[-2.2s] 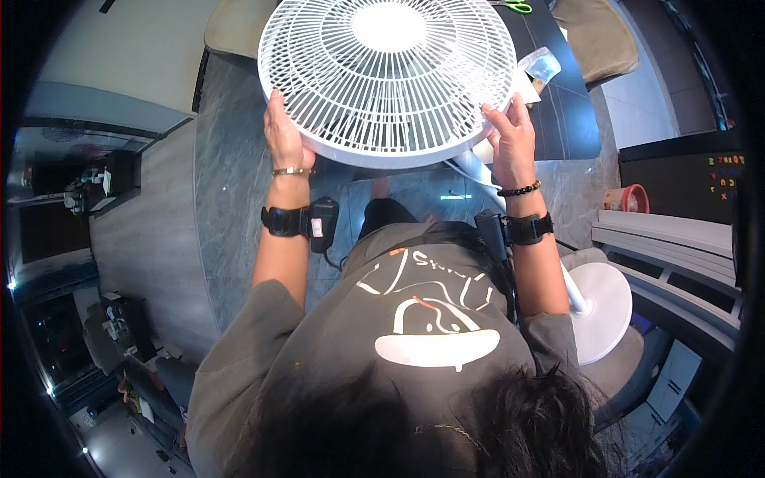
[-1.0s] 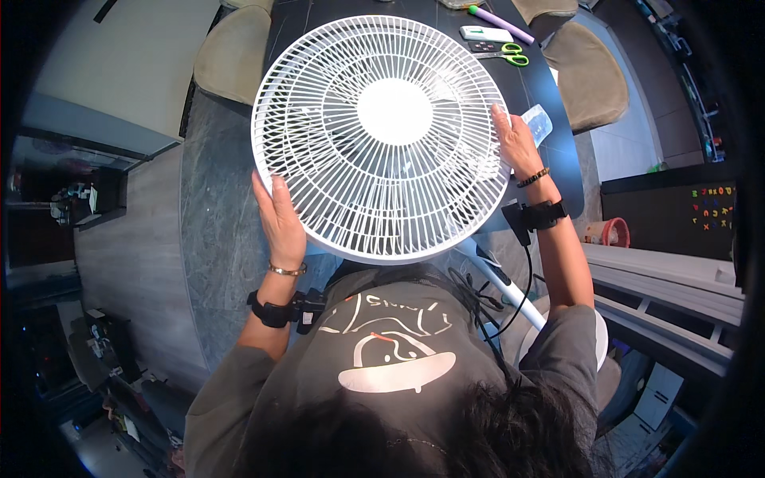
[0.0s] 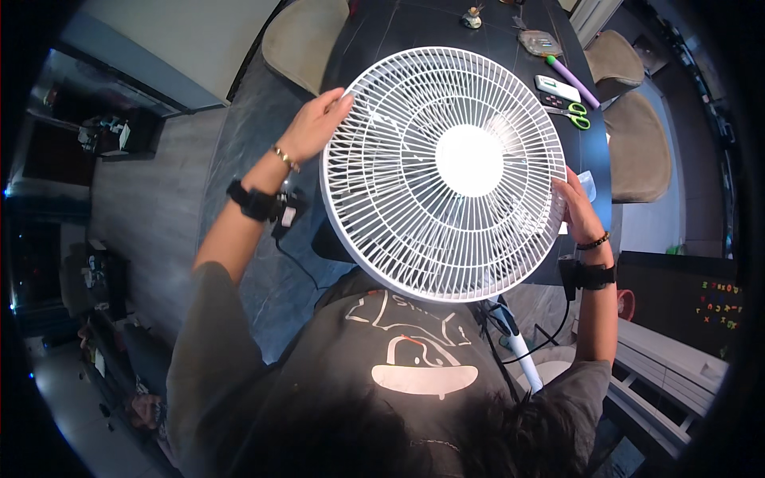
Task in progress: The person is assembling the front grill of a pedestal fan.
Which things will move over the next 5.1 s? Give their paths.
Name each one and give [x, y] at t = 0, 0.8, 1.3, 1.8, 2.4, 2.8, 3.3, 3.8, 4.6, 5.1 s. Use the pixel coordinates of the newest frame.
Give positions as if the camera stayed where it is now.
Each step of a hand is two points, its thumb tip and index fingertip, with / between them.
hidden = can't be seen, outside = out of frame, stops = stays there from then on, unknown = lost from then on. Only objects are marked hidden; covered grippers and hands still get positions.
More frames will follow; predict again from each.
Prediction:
white pedestal fan with round grill: [452, 170] [449, 184] [445, 186] [441, 194] [438, 192] [435, 197] [435, 198] [435, 198] [482, 183] [490, 175]
left hand: [348, 96]/[346, 93] [382, 76]/[376, 79] [375, 77]/[372, 79] [369, 88]/[363, 92] [384, 63]/[371, 69] [370, 77]/[357, 80] [367, 83]/[362, 88] [449, 75]/[441, 71] [506, 108]/[505, 98] [498, 104]/[500, 81]
right hand: [557, 175]/[551, 164] [553, 158]/[554, 167] [559, 167]/[557, 164] [552, 173]/[552, 176] [545, 179]/[543, 174] [538, 173]/[541, 164] [536, 172]/[542, 159] [537, 172]/[541, 177] [535, 208]/[552, 196] [530, 238]/[566, 190]

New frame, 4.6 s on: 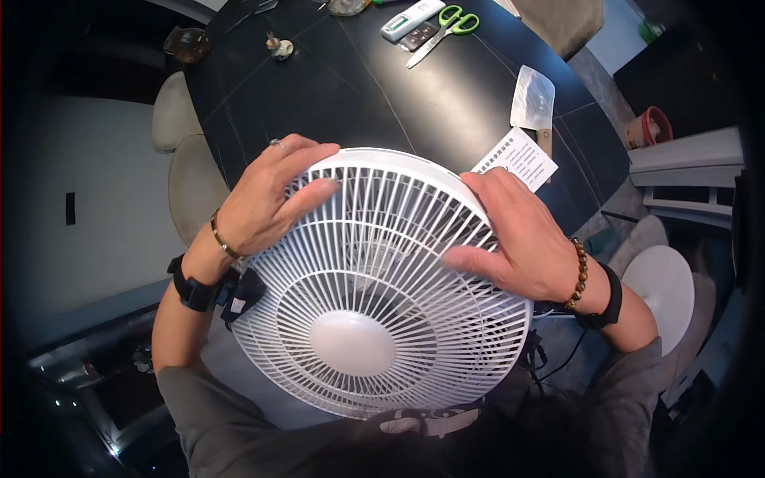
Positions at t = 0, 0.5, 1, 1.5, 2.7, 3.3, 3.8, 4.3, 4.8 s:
white pedestal fan with round grill: [373, 293] [369, 287] [355, 286] [358, 287] [409, 258] [422, 276] [415, 274] stops
left hand: [334, 187]/[335, 151] [326, 185]/[315, 140] [311, 223]/[326, 148] [331, 228]/[333, 148] [341, 148]/[342, 134] [341, 150]/[346, 145] [327, 140]/[332, 140] [260, 243]/[271, 237] [275, 311]/[285, 292]
right hand: [446, 262]/[472, 192] [462, 293]/[478, 184] [471, 286]/[481, 186] [486, 290]/[495, 191] [524, 268]/[532, 222] [525, 307]/[542, 240] [521, 305]/[535, 258] [518, 293]/[529, 256] [523, 287]/[522, 248]

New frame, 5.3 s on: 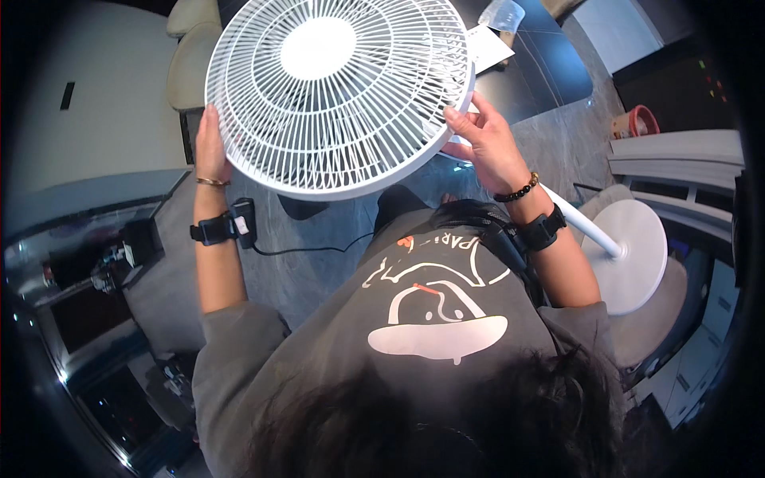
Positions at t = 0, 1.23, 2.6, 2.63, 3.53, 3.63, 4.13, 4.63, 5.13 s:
white pedestal fan with round grill: [335, 78] [329, 78] [325, 81] [324, 82] [324, 70] [325, 74] [315, 84] stops
left hand: [213, 106]/[229, 98] [299, 151]/[312, 133] [328, 144]/[344, 130] [321, 144]/[340, 130] [317, 152]/[332, 135] [316, 161]/[333, 143] [315, 179]/[337, 161] [225, 186]/[241, 157] [231, 180]/[245, 163]
right hand: [446, 110]/[448, 91] [438, 97]/[445, 89] [440, 60]/[409, 62] [446, 56]/[410, 61] [391, 102]/[388, 78] [407, 69]/[443, 65] [380, 25]/[397, 19] [396, 12]/[414, 27] [405, 17]/[430, 29]

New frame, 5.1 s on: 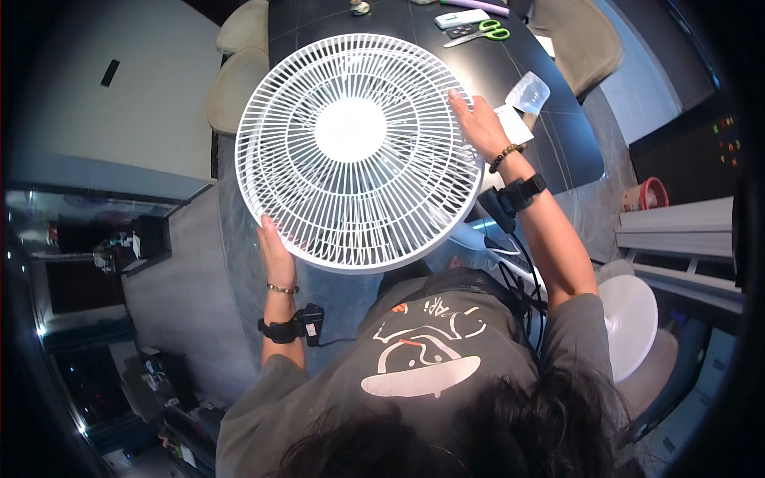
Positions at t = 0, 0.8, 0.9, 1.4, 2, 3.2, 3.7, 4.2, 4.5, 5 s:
white pedestal fan with round grill: [357, 146] [363, 148] [360, 145] [368, 139] [373, 136] [383, 153] [380, 159] [373, 156] [370, 160] [361, 172]
left hand: [260, 215]/[274, 201] [281, 212]/[288, 207] [278, 208]/[284, 205] [268, 208]/[289, 192] [277, 180]/[303, 169] [277, 167]/[268, 144] [272, 159]/[297, 162] [278, 145]/[285, 121] [270, 148]/[275, 129] [270, 127]/[275, 116]
right hand: [449, 91]/[467, 104] [458, 101]/[457, 92] [458, 97]/[456, 88] [485, 96]/[474, 93] [503, 148]/[493, 144] [512, 149]/[506, 143] [508, 153]/[504, 142] [507, 162]/[513, 146] [497, 133]/[497, 117] [461, 127]/[467, 112]

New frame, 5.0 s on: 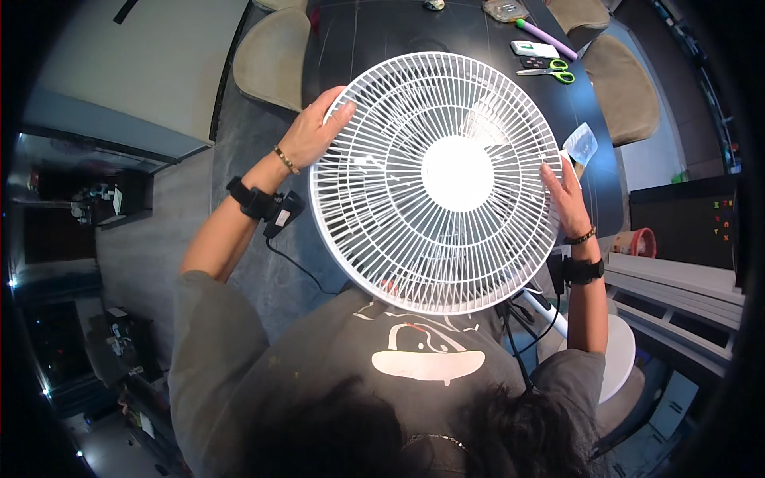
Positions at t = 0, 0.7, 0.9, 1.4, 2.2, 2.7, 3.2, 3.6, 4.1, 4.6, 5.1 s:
left hand: [353, 103]/[354, 91] [355, 104]/[349, 96] [365, 106]/[335, 105] [402, 81]/[379, 79] [412, 55]/[396, 71] [416, 52]/[394, 68] [426, 57]/[406, 73] [439, 56]/[404, 66] [437, 58]/[417, 69] [427, 60]/[406, 71] [428, 55]/[407, 67]
right hand: [544, 164]/[543, 148] [545, 167]/[544, 159] [547, 151]/[536, 149] [545, 154]/[533, 151] [548, 152]/[533, 157] [526, 95]/[519, 116] [513, 85]/[515, 110] [482, 60]/[480, 86] [476, 57]/[480, 80] [526, 109]/[528, 137] [545, 155]/[544, 171]

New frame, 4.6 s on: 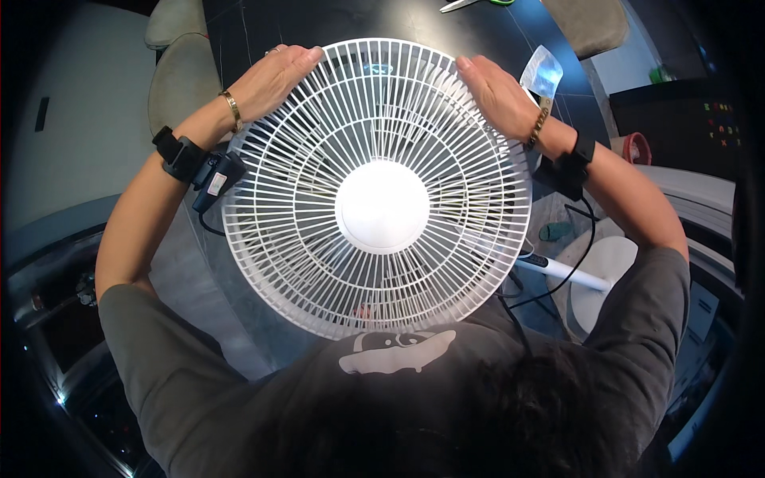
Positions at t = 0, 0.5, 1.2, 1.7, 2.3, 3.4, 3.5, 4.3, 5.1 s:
white pedestal fan with round grill: [379, 196] [379, 192] [370, 173] [384, 161] [417, 154] [418, 162] [420, 162] [424, 165] [414, 161]
left hand: [316, 51]/[304, 68] [313, 46]/[303, 63] [292, 34]/[301, 36] [302, 28]/[303, 19] [314, 61]/[313, 77] [286, 138]/[289, 148] [290, 138]/[289, 145] [332, 223]/[334, 214] [380, 230]/[393, 232]
right hand: [458, 63]/[472, 90] [496, 112]/[502, 123] [508, 179]/[510, 187] [534, 205]/[495, 211] [546, 194]/[522, 182] [551, 210]/[524, 198] [551, 210]/[525, 199] [484, 254]/[490, 244] [454, 241]/[448, 233]

